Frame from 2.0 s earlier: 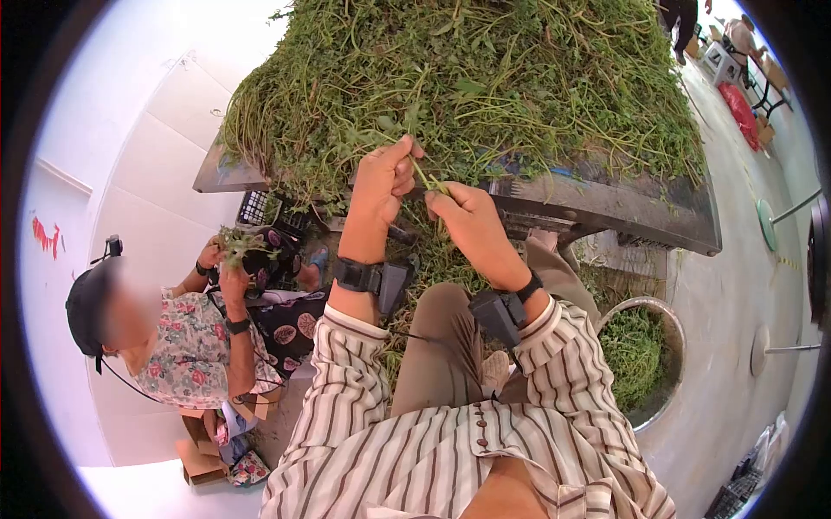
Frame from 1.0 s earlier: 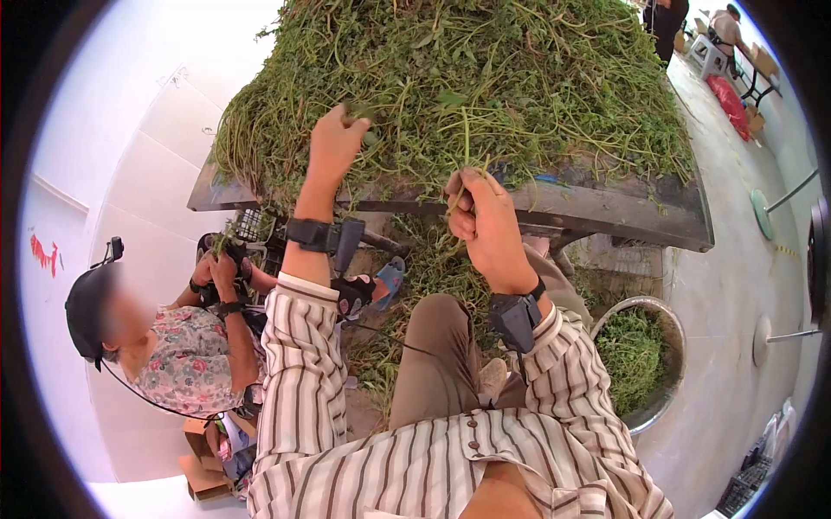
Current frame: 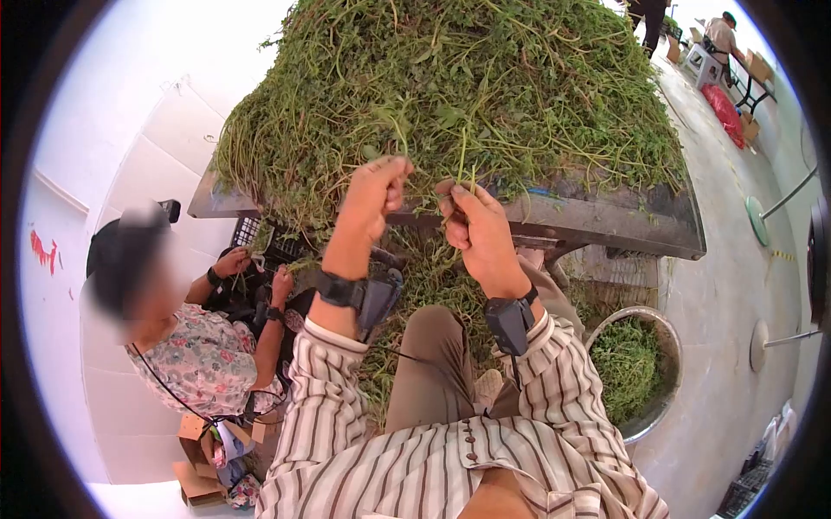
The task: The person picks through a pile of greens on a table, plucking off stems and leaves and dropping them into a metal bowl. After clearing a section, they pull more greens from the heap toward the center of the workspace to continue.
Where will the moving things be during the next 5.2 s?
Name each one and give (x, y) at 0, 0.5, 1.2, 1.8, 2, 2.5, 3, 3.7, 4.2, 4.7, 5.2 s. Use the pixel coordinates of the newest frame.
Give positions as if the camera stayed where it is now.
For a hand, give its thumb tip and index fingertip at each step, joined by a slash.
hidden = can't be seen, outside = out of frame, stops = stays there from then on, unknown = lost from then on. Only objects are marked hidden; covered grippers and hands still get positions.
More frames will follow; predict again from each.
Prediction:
bunch of green stems: (464, 179) (451, 195) (415, 230) (442, 200) (447, 194) (468, 183) (435, 193) (427, 205) (445, 193) stops
left hand: (401, 157)/(408, 168) (420, 214)/(423, 228) (349, 175)/(362, 176) (378, 153)/(383, 157) (403, 142)/(397, 143) (358, 103)/(369, 110) (415, 182)/(421, 185) (382, 144)/(388, 154) (363, 119)/(376, 131) (376, 140)/(375, 133) (354, 120)/(353, 120)
right hand: (460, 186)/(446, 190) (441, 200)/(435, 206) (407, 243)/(410, 250) (448, 187)/(437, 195) (449, 192)/(439, 195) (451, 185)/(445, 196) (416, 198)/(422, 214) (410, 218)/(415, 230) (432, 202)/(422, 212) (443, 195)/(433, 198) (441, 198)/(432, 197)

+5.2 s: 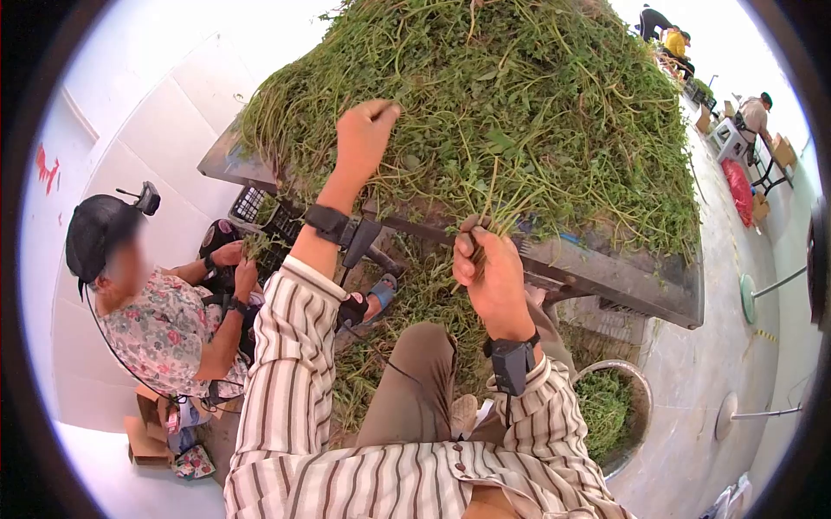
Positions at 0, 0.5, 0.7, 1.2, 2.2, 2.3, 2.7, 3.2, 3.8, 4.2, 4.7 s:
bunch of green stems: (491, 221) (487, 222) (484, 225) (463, 234) (487, 232) (486, 232) (489, 229) (491, 228) (487, 227) (504, 226) (499, 225)
left hand: (398, 112)/(394, 111) (408, 190)/(419, 191) (447, 250)/(455, 239) (420, 204)/(433, 217) (394, 172)/(403, 165) (393, 173)/(401, 168) (394, 126)/(392, 121) (421, 116)/(427, 113) (394, 145)/(398, 144) (401, 153)/(404, 145) (374, 112)/(375, 124)
right hand: (481, 229)/(471, 226) (471, 221)/(459, 235) (470, 222)/(465, 237) (442, 239)/(438, 250) (471, 231)/(464, 241) (469, 231)/(461, 243) (470, 228)/(461, 242) (471, 228)/(462, 243) (467, 227)/(458, 241) (487, 223)/(476, 230) (478, 225)/(467, 236)

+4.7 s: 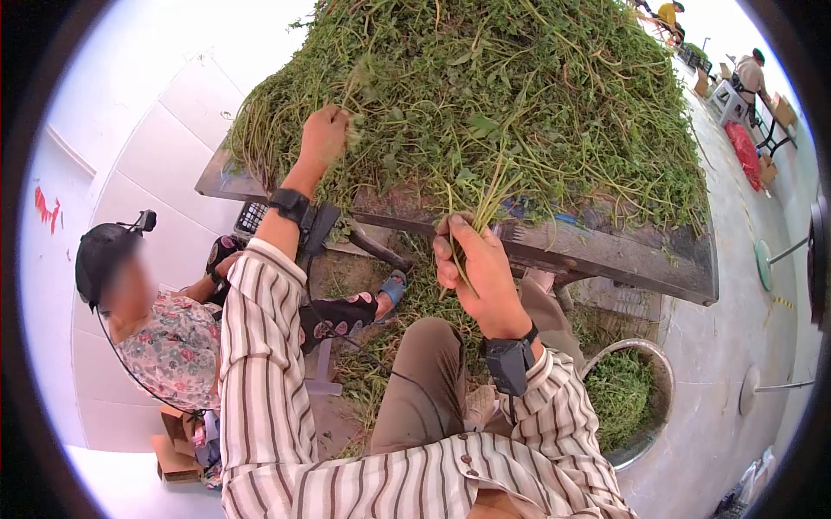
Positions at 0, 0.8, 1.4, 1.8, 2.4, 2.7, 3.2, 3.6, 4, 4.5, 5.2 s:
bunch of green stems: (479, 215) (482, 213) (533, 203) (540, 206) (534, 201) (534, 204) (509, 207) (529, 208) (557, 195) (548, 192) (517, 191)
left hand: (347, 113)/(351, 125) (367, 74)/(378, 78) (401, 148)/(405, 138) (428, 177)/(437, 169) (407, 110)/(413, 95) (441, 143)/(446, 132) (447, 180)/(458, 176) (415, 116)/(417, 114) (510, 141)/(485, 137) (459, 115)/(455, 122) (450, 129)/(475, 114)
right hand: (457, 217)/(446, 230) (460, 216)/(451, 230) (517, 195)/(504, 204) (526, 195)/(514, 203) (518, 193)/(505, 200) (518, 192)/(502, 201) (480, 204)/(473, 218) (497, 200)/(491, 216) (538, 185)/(527, 195) (528, 182)/(516, 190) (505, 176)/(476, 189)

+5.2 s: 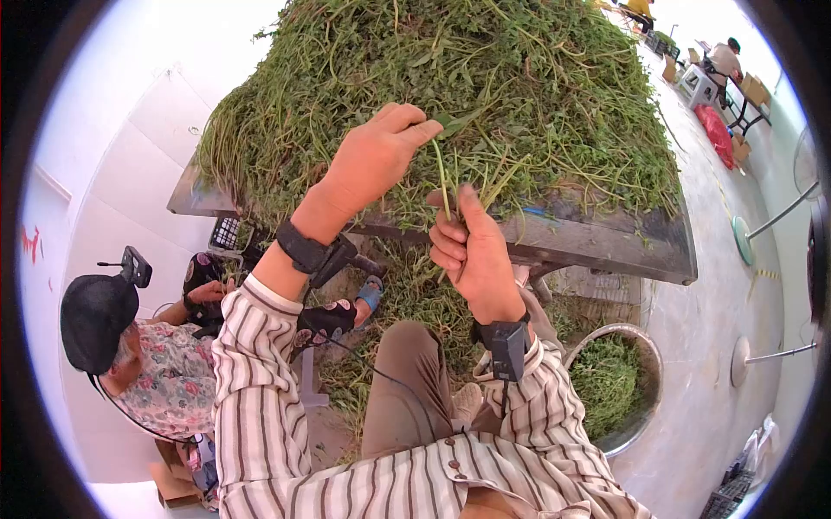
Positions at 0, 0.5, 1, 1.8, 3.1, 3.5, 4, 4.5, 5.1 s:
bunch of green stems: (480, 201) (476, 200) (451, 209) (456, 214) (572, 197) (567, 196) (504, 193) (474, 199) (442, 217)
left hand: (409, 143)/(433, 126) (411, 148)/(434, 122) (419, 175)/(435, 198) (380, 149)/(386, 138) (493, 156)/(493, 152) (475, 127)/(473, 125) (438, 183)/(443, 188) (390, 186)/(389, 153) (320, 173)/(329, 170)
right hand: (467, 188)/(439, 203) (449, 197)/(434, 209) (421, 207)/(420, 220) (432, 210)/(427, 236) (561, 181)/(545, 191) (549, 179)/(532, 190) (483, 184)/(464, 184) (443, 203)/(432, 212) (418, 230)/(415, 249)

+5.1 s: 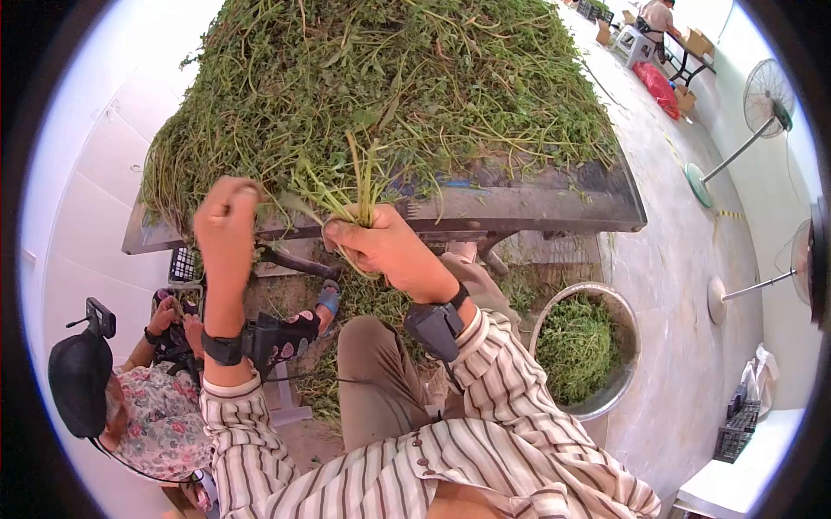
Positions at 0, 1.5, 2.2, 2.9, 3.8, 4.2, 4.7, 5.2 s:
bunch of green stems: (355, 208) (617, 267) hidden hidden hidden hidden hidden hidden
left hand: (240, 189)/(249, 185) (289, 325)/(279, 304) (360, 262)/(356, 233) (512, 176)/(514, 151) (502, 181)/(501, 165) (500, 183)/(506, 159) (479, 222)/(482, 202) (218, 339)/(216, 319)
right hand: (333, 225)/(335, 244) (603, 265)/(598, 273) (577, 381)/(569, 381) (593, 299)/(588, 297) (544, 242)/(548, 241) (545, 250)/(546, 248) (619, 248)/(620, 253) (596, 189)/(604, 196)

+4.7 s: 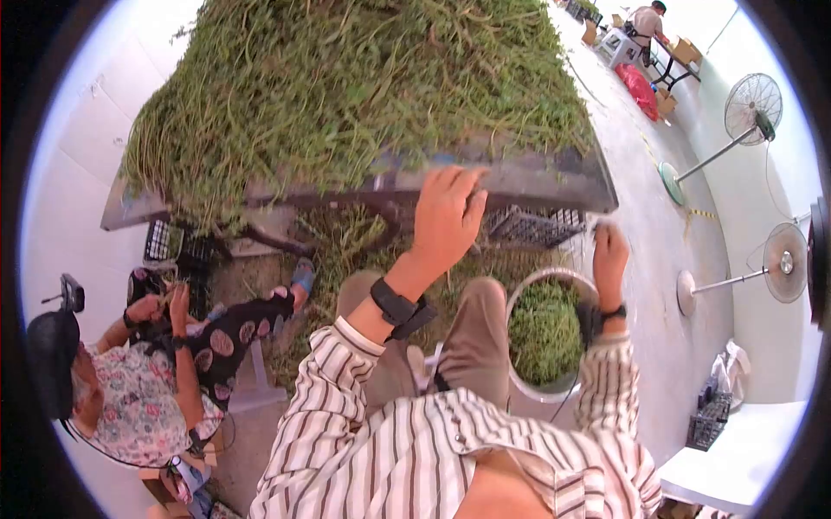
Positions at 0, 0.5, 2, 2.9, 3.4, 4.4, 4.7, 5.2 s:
leafy green sprig: hidden hidden hidden hidden hidden (468, 116) (456, 132) (459, 134)
left hand: (479, 194)/(483, 175) (212, 310)/(209, 289) (487, 300)/(495, 269) (521, 152)/(530, 138) (374, 120)/(385, 108) (452, 128)/(459, 120) (444, 126)/(455, 119) (445, 124)/(449, 119)
right hand: (600, 228)/(600, 233) (579, 174)/(585, 181) (582, 179)/(583, 180) (563, 158)/(565, 161) (377, 136)/(383, 130) (479, 106)/(479, 119) (469, 140)/(464, 151) (473, 138)/(468, 131)

